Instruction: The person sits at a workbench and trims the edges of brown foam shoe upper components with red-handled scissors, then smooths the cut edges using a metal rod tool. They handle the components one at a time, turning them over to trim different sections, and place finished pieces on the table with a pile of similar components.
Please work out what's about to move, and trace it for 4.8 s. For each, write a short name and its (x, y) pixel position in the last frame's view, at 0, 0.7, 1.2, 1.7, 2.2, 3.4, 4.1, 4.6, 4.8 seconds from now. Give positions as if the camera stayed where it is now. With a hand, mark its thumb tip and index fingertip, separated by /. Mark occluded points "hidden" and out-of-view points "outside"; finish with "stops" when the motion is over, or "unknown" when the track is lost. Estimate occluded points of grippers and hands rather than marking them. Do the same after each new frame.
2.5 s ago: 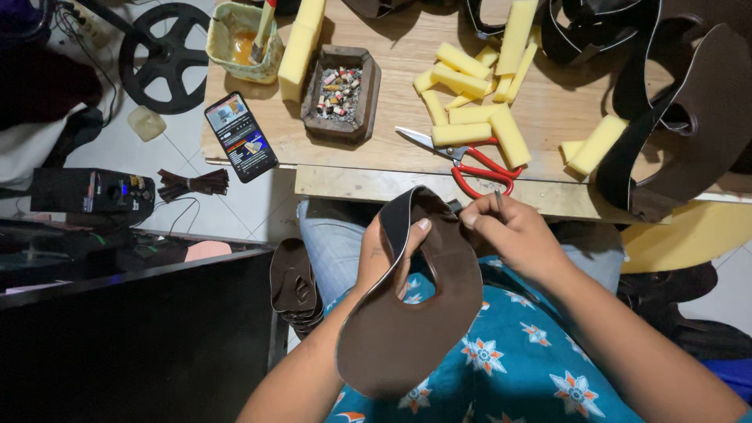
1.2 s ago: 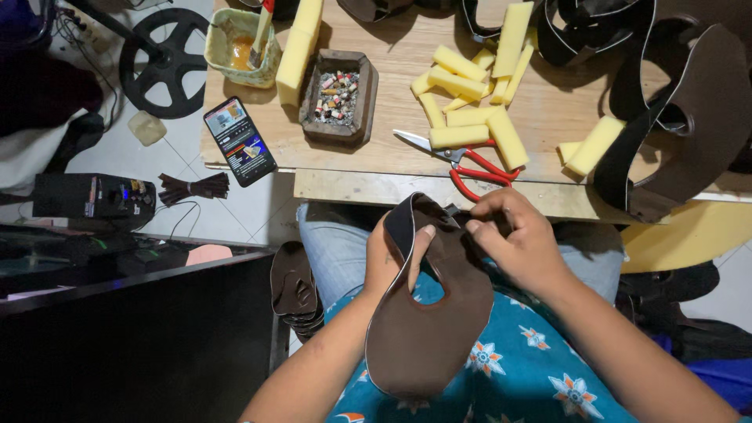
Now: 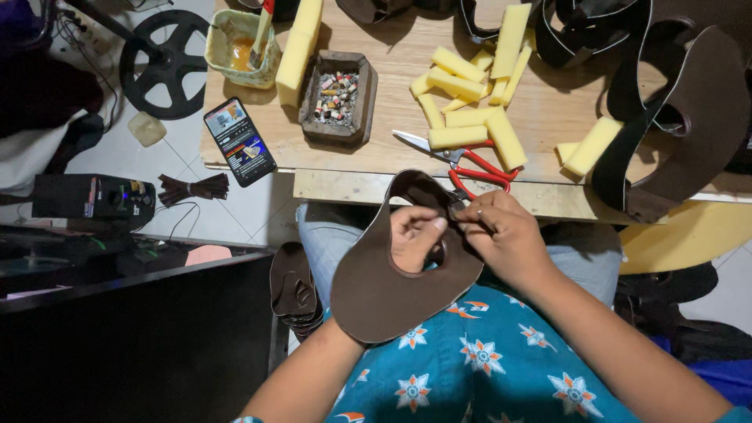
brown and black shoe upper: (397, 284) (392, 282) (393, 277) (478, 136) (401, 142) stops
thin metal rod: (484, 221) (464, 242) (501, 230) (487, 217) (461, 199) (477, 211) (473, 206) (451, 202) (474, 180)
left hand: (444, 229)/(440, 219) (448, 235)/(441, 219) (455, 244)/(444, 227) (394, 241)/(382, 232) (445, 217)/(429, 185) (432, 213)/(427, 190) (435, 213)/(425, 191) (436, 217)/(433, 202) (433, 214)/(426, 194)
right hand: (464, 229)/(461, 216) (464, 247)/(453, 231) (470, 251)/(466, 239) (480, 218)/(487, 213) (460, 212)/(468, 211) (455, 219)/(454, 203) (453, 216)/(455, 195) (462, 207)/(465, 192) (467, 193)/(467, 176)

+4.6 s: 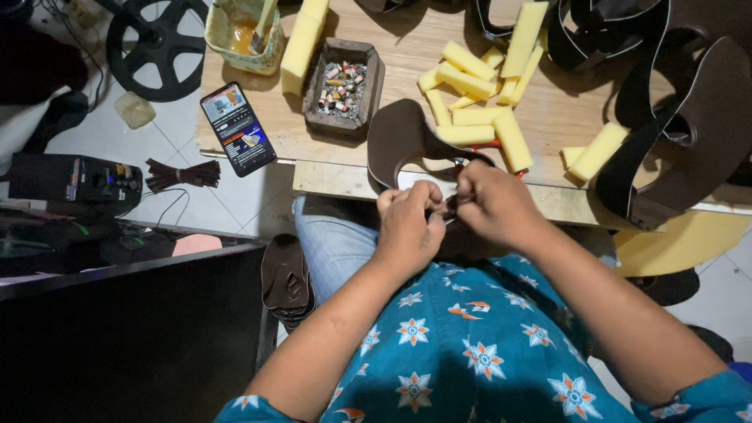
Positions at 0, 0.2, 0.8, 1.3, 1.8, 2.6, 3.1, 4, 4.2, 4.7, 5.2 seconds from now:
brown and black shoe upper: (403, 136) (405, 139) (403, 140) (405, 140) (405, 141) (404, 143) (403, 147) (403, 157) (403, 156) (383, 202) (380, 200)
thin metal rod: (454, 200) (479, 179) (482, 203) (478, 207) (457, 198) (471, 203) (493, 191) (520, 189) (517, 190) (521, 183) (509, 181)
left hand: (438, 215)/(437, 199) (436, 212)/(430, 191) (435, 206)/(422, 184) (437, 206)/(423, 186) (441, 210)/(430, 194) (444, 212)/(438, 195) (443, 203)/(430, 187) (471, 197)/(466, 179) (472, 199)/(467, 179) (461, 184)/(460, 195) (460, 181)/(463, 190)
right hand: (464, 205)/(468, 190) (471, 192)/(472, 175) (453, 215)/(461, 191) (452, 213)/(458, 192) (457, 204)/(463, 183) (465, 219)/(468, 196) (468, 205)/(476, 192) (482, 202)/(485, 192) (482, 204)/(485, 191) (487, 202)/(487, 192) (483, 188)/(484, 184)

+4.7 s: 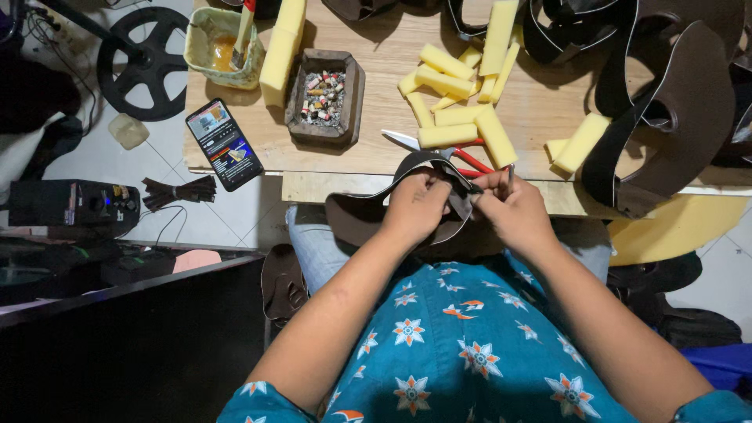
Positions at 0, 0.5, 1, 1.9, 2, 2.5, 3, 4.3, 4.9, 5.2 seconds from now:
brown and black shoe upper: (374, 207) (371, 205) (372, 199) (417, 320) (427, 322) (424, 321) (444, 320) (411, 313) (428, 316) (438, 322)
thin metal rod: (510, 179) (498, 178) (473, 184) (482, 209) (483, 212) (490, 230) (483, 243) (493, 224) (480, 232) (483, 234)
left hand: (449, 183)/(450, 195) (449, 180)/(452, 190) (454, 170)/(464, 179) (426, 225)/(424, 215) (424, 227)/(420, 213) (428, 242)/(426, 229) (438, 233)/(426, 219) (435, 234)/(434, 225) (433, 246)/(443, 230) (436, 250)/(439, 230)
right hand: (478, 200)/(477, 189) (472, 186)/(473, 182) (455, 203)/(471, 177) (448, 240)/(450, 224) (446, 235)/(448, 223) (453, 249)/(462, 229) (456, 246)/(467, 239) (464, 224)/(459, 213) (448, 250)/(465, 230) (450, 247)/(461, 237)

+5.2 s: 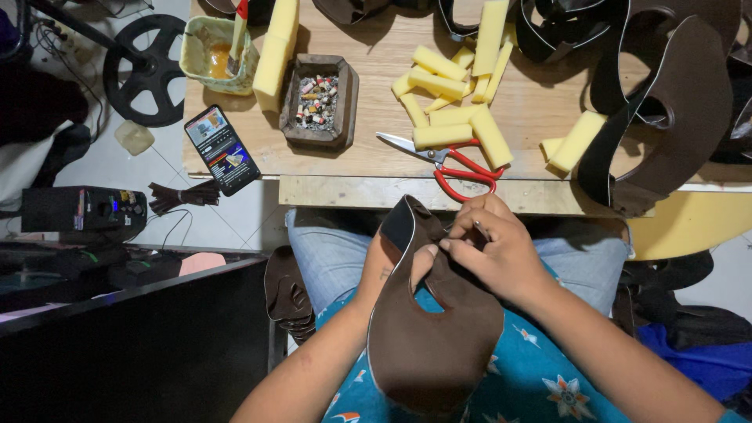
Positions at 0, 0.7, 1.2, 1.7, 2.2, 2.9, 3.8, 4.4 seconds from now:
brown and black shoe upper: (435, 323) (443, 314) (428, 318) (368, 311) (350, 314) (350, 314) (333, 267) (342, 293)
thin metal rod: (479, 234) (473, 228) (465, 227) (506, 223) (504, 234) (487, 241) (537, 247) (534, 223)
left hand: (432, 251)/(435, 231) (436, 246)/(429, 227) (415, 224)/(418, 218) (390, 214)/(408, 223) (385, 210)/(423, 232) (385, 209)/(421, 225) (407, 212)/(423, 218) (419, 224)/(419, 200)
right hand: (447, 247)/(457, 237) (439, 248)/(453, 226) (437, 243)/(449, 228) (497, 231)/(478, 211) (515, 237)/(498, 229) (495, 246)/(484, 237) (541, 271)/(523, 250) (547, 225)/(526, 221)

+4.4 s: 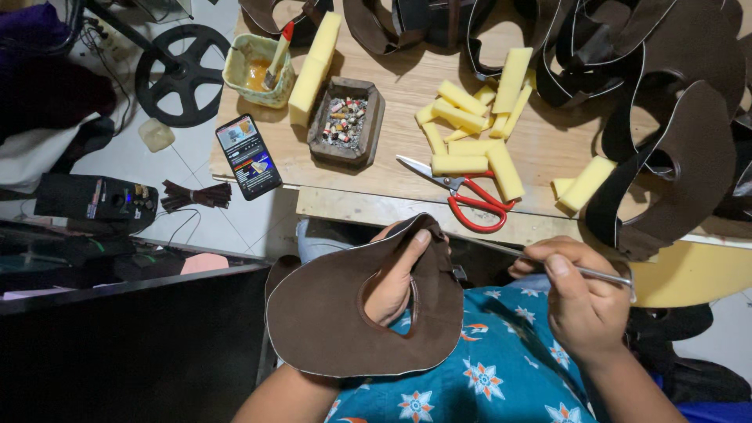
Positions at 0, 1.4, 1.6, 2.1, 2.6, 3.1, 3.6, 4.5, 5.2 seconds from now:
brown and black shoe upper: (353, 308) (443, 341) (442, 324) (448, 351) (420, 338) (407, 310) (387, 274) (423, 302) (409, 318)
thin metal rod: (543, 258) (468, 246) hidden hidden hidden (506, 237) hidden hidden (494, 251)
left hand: (434, 248)/(434, 225) (427, 248)/(442, 235) (422, 246)/(433, 228) (437, 266)/(441, 256) (431, 253)/(436, 249) (445, 268)/(452, 237) (443, 264)/(456, 239) (453, 281)/(453, 246) (443, 279)/(448, 256)
right hand: (555, 262)/(535, 256) (443, 246)/(457, 234) (460, 234)/(460, 227) (457, 280)/(471, 258) (451, 268)/(459, 261) (477, 233)/(469, 240) (458, 259)/(454, 244) stops

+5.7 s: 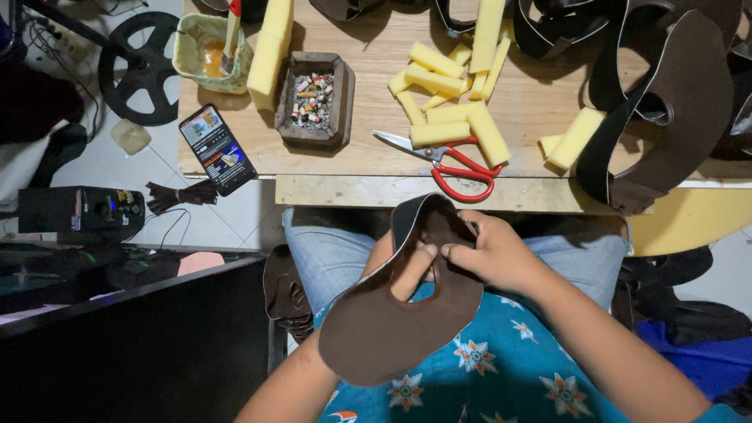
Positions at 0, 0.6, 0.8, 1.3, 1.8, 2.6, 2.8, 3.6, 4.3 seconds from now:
brown and black shoe upper: (399, 309) (389, 256) (394, 235) (384, 254) (494, 205) (481, 133) (471, 129) (363, 255) (397, 264)
left hand: (432, 247)/(438, 238) (433, 240)/(441, 224) (433, 240)/(438, 216) (434, 244)/(433, 213) (434, 209)/(431, 173) (417, 184)/(416, 174) (414, 187)/(420, 186) (417, 212)/(405, 188) (426, 208)/(424, 207)
right hand: (445, 253)/(435, 236) (443, 243)/(437, 228) (443, 236)/(437, 223) (444, 230)/(439, 220) (480, 185)/(477, 178) (462, 167)/(460, 149) (455, 173)/(455, 155) (445, 217)/(446, 212) (436, 209)/(435, 201)

